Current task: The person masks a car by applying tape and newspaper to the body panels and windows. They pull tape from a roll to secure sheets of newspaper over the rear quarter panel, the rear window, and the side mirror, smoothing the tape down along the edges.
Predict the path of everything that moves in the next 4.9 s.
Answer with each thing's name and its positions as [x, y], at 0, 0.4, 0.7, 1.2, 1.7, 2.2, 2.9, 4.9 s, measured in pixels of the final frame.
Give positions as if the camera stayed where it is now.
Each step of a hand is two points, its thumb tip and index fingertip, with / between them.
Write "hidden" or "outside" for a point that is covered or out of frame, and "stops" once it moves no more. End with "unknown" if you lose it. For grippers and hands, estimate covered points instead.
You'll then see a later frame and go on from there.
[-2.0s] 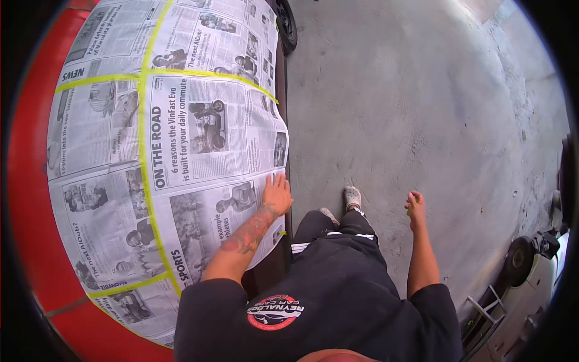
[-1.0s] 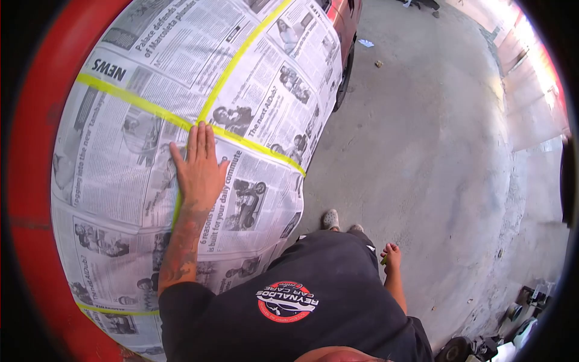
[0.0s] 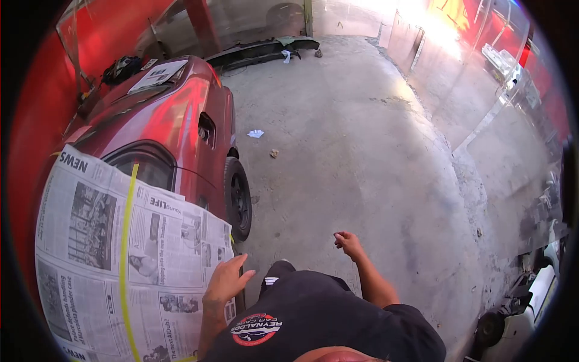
yellow-green masking tape roll: hidden hidden hidden [340, 133] [261, 71] [204, 56] [206, 57] [182, 49]
large newspaper sheet: [158, 76] [158, 76] [158, 76] [163, 72] [164, 69] [174, 54] [177, 72] [143, 44]
left hand: [253, 274]/[245, 256] [248, 177]/[244, 167] [224, 83]/[221, 78] [174, 72]/[168, 69] [172, 69]/[169, 70] [178, 50]/[179, 47] [169, 65]/[158, 68] outside
right hand: [335, 235]/[334, 236] [335, 217]/[336, 219] [349, 201]/[350, 204] [332, 125]/[334, 129] [257, 72]/[256, 73] [202, 55]/[198, 61] [202, 54]/[198, 60] [176, 41]/[174, 45]

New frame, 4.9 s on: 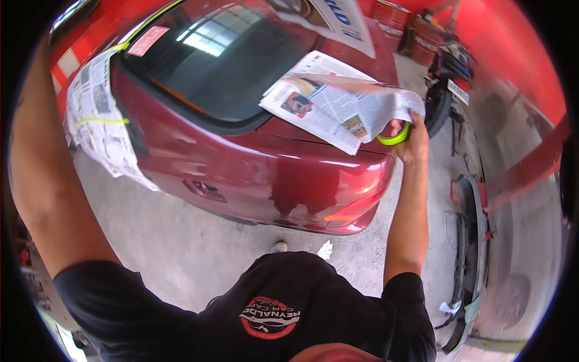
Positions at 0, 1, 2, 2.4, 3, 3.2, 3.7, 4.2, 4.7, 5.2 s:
yellow-green masking tape roll: [393, 133] [329, 98] [319, 136] [186, 251] [104, 241] [89, 203] [74, 145] [67, 134] [65, 129] [58, 136]
large newspaper sheet: [330, 20] [142, 308] [151, 326] [131, 309] [97, 248] [84, 231] [62, 203] [54, 179] [54, 167] [49, 160]
folded newspaper pages: [357, 107] [304, 92] [306, 91] [309, 96] [309, 96] [309, 96] hidden hidden hidden hidden
right hand: [412, 111]/[402, 109] [317, 123]/[315, 111] [296, 146]/[299, 131] [179, 258]/[180, 245] [105, 247]/[107, 247] [89, 213]/[91, 211] [75, 155]/[77, 151] [68, 143]/[70, 140] [66, 136]/[68, 133] [59, 143]/[60, 142]

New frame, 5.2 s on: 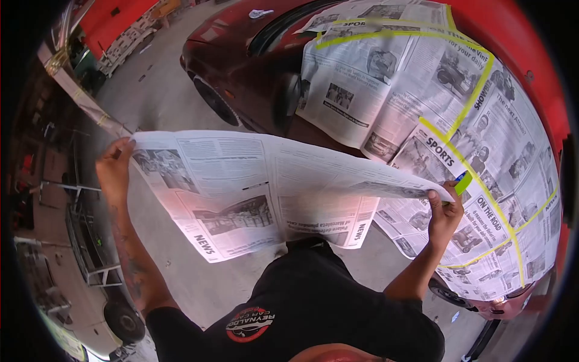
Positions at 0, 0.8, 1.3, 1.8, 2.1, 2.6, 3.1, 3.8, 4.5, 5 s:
yellow-green masking tape roll: [462, 184] [340, 81] [317, 81] [309, 90] [287, 115] [295, 126] [322, 121] [348, 108] [275, 57] [265, 34]
large newspaper sheet: [274, 192] [265, 28] [292, 35] [288, 28] [290, 54] [279, 44] [272, 43] [277, 40] [271, 29] [266, 26]
black side mirror: [287, 98] [287, 98] [287, 98] [287, 98] [270, 100] [277, 95] [286, 89] [301, 84] [278, 25] [278, 25]
left hand: [130, 144]/[128, 141] outside outside outside [325, 15]/[335, 9] [320, 19]/[332, 9] [309, 24]/[324, 13] [307, 27]/[322, 14] [310, 13]/[316, 13] [310, 5]/[316, 16]
right hand: [428, 192]/[435, 191] [303, 87]/[312, 88] [296, 74]/[297, 83] [294, 76]/[296, 89] [273, 94]/[291, 102] [282, 107]/[288, 118] [308, 107]/[304, 117] [340, 100]/[341, 101] [247, 54]/[252, 51] [231, 35]/[238, 32]

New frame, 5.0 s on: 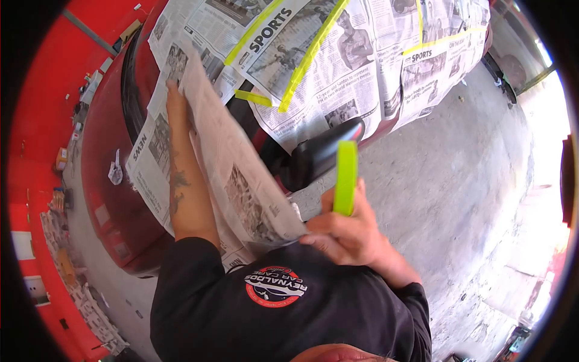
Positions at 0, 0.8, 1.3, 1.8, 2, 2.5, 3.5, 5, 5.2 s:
yellow-green masking tape roll: [346, 178] [352, 202] [347, 183] [346, 181] [364, 173] [363, 148] hidden [414, 145] [399, 140]
large newspaper sheet: [217, 163] [285, 130] [291, 133] [276, 115] [280, 111] [283, 107] [288, 115] [400, 86] [388, 96]
left hand: [170, 81]/[184, 83] [245, 46]/[221, 30] [264, 55]/[249, 33] [264, 60]/[249, 29] [263, 60]/[248, 30] [262, 58]/[249, 30] [255, 55]/[247, 29] [408, 28]/[419, 16] [396, 58]/[412, 47]
right hand: [304, 238]/[312, 224] [358, 187]/[347, 173] [339, 172]/[336, 167] [345, 164]/[341, 160] [376, 161]/[369, 152] [356, 136]/[353, 138] [368, 168]/[361, 158] [380, 130]/[407, 116] [369, 133]/[384, 117]

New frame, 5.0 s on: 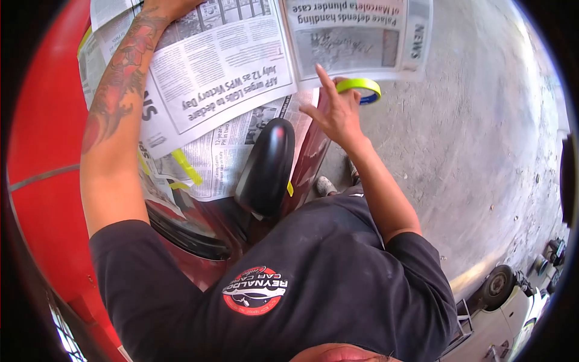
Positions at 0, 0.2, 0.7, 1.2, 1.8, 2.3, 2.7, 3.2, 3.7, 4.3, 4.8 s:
yellow-green masking tape roll: [357, 91] [344, 91] [355, 139] [350, 119] [344, 94] [338, 125] [348, 131] [357, 148] [341, 143] [341, 138] [354, 124]
large newspaper sheet: [285, 41] [281, 66] [272, 68] [257, 38] [255, 45] [265, 51] [260, 77] [278, 81] [298, 71] [299, 69] [294, 73]
left hand: outside [243, 26]/outside [234, 121]/[250, 70] [239, 79]/[230, 31] [233, 98]/[237, 52] [238, 138]/[242, 105] [239, 144]/[244, 113] [235, 150]/[241, 123] [236, 141]/[250, 118] [237, 162]/[247, 115] [227, 166]/[241, 133]
right hand: [305, 106]/[319, 67] [303, 112]/[307, 81] [328, 138]/[340, 125] [333, 117]/[338, 121] [337, 71]/[335, 74] [334, 105]/[332, 109] [345, 110]/[341, 113] [334, 137]/[336, 138] [325, 120]/[338, 121] [315, 127]/[332, 119] [322, 124]/[346, 104]

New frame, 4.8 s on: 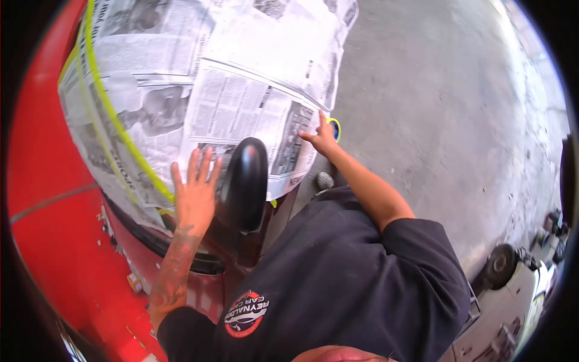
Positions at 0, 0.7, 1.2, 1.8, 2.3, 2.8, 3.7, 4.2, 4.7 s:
yellow-green masking tape roll: [331, 130] [331, 93] [333, 92] [321, 30] [267, 18] [260, 23] [256, 44] outside outside
large newspaper sheet: [262, 91] [282, 64] [280, 60] [275, 32] stops
torn strip of yellow tape: hidden hidden hidden hidden hidden hidden hidden [249, 31] [212, 29]
left hand: [210, 189]/[217, 157] [208, 187]/[216, 163] [220, 168]/[222, 155] [208, 165]/[213, 171] [219, 60]/[204, 44] [243, 26]/[234, 26] [225, 61]/[224, 57] [234, 42]/[223, 47] [221, 47]/[207, 33]
right hand: [299, 134]/[322, 111] [302, 96]/[319, 79] [303, 99]/[322, 79] [301, 52]/[304, 23] [275, 42]/[268, 33] [270, 54]/[260, 46] [274, 65]/[275, 60] outside outside

